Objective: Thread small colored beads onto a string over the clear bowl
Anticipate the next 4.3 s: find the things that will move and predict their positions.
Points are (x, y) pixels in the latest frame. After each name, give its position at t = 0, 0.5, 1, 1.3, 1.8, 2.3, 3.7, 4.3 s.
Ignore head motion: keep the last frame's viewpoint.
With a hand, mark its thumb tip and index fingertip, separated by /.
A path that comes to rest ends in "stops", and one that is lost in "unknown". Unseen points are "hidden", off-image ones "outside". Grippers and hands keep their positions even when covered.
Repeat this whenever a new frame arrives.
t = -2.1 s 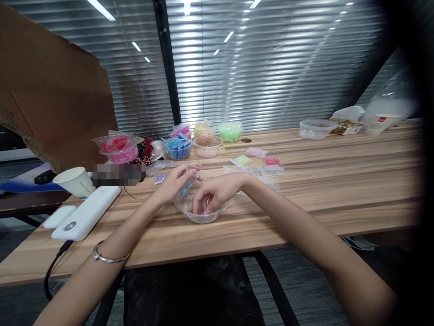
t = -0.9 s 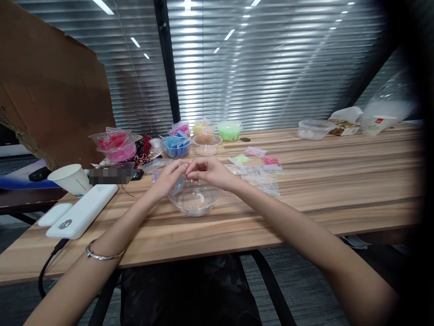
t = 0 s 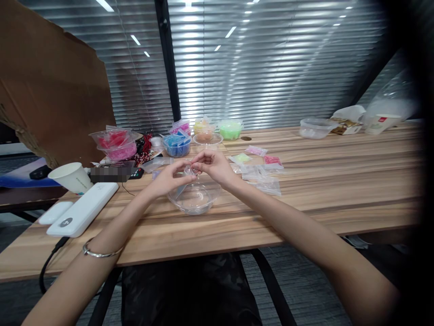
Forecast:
right hand: (192, 165)/(193, 163) (193, 165)/(191, 163) (191, 167)/(189, 166) (191, 167)/(189, 167) (191, 167)/(186, 165) (193, 163)/(187, 164) (195, 163)/(187, 152) (194, 164)/(183, 157)

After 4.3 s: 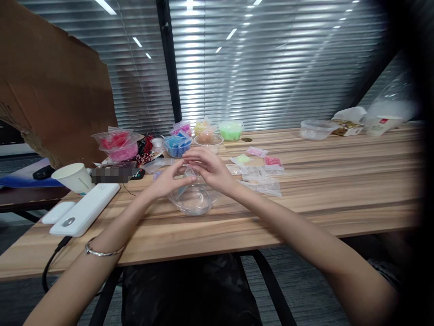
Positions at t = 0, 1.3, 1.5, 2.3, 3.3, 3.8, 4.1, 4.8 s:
left hand: (196, 178)/(196, 160) (197, 180)/(198, 167) (197, 180)/(197, 167) (195, 174)/(197, 167) (191, 167)/(194, 166) (195, 169)/(198, 168) stops
right hand: (194, 164)/(184, 158) (192, 169)/(181, 163) (193, 166)/(181, 167) (200, 167)/(188, 168) (200, 186)/(190, 193) (200, 190)/(202, 193) (203, 198)/(209, 200) (200, 209)/(190, 212)

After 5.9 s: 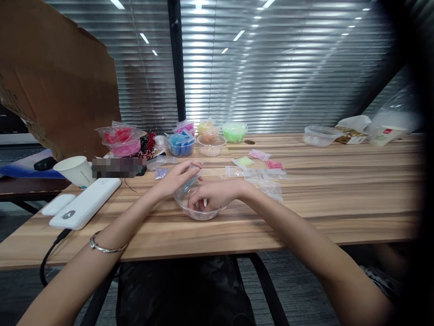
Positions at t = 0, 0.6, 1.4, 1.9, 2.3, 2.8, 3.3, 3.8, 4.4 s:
right hand: (205, 208)/(196, 217) (203, 213)/(198, 218) (206, 215)/(199, 216) (206, 215)/(197, 217) (203, 212)/(194, 215) (194, 194)/(188, 193) (199, 165)/(196, 162) (197, 164)/(191, 162) (196, 168)/(189, 168)

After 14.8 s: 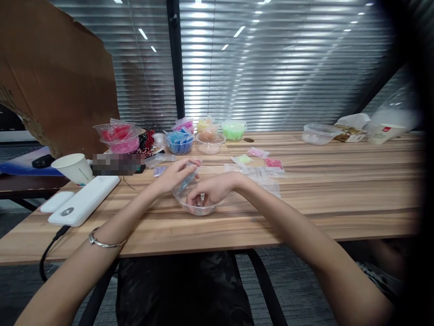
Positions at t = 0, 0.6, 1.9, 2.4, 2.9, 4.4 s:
left hand: (197, 165)/(201, 166) (196, 164)/(200, 165) (197, 171)/(200, 162) (198, 172)/(200, 166) stops
right hand: (209, 203)/(193, 214) (197, 200)/(192, 203) (197, 163)/(190, 163) (199, 168)/(190, 170) (197, 169)/(186, 173) (195, 169)/(188, 171)

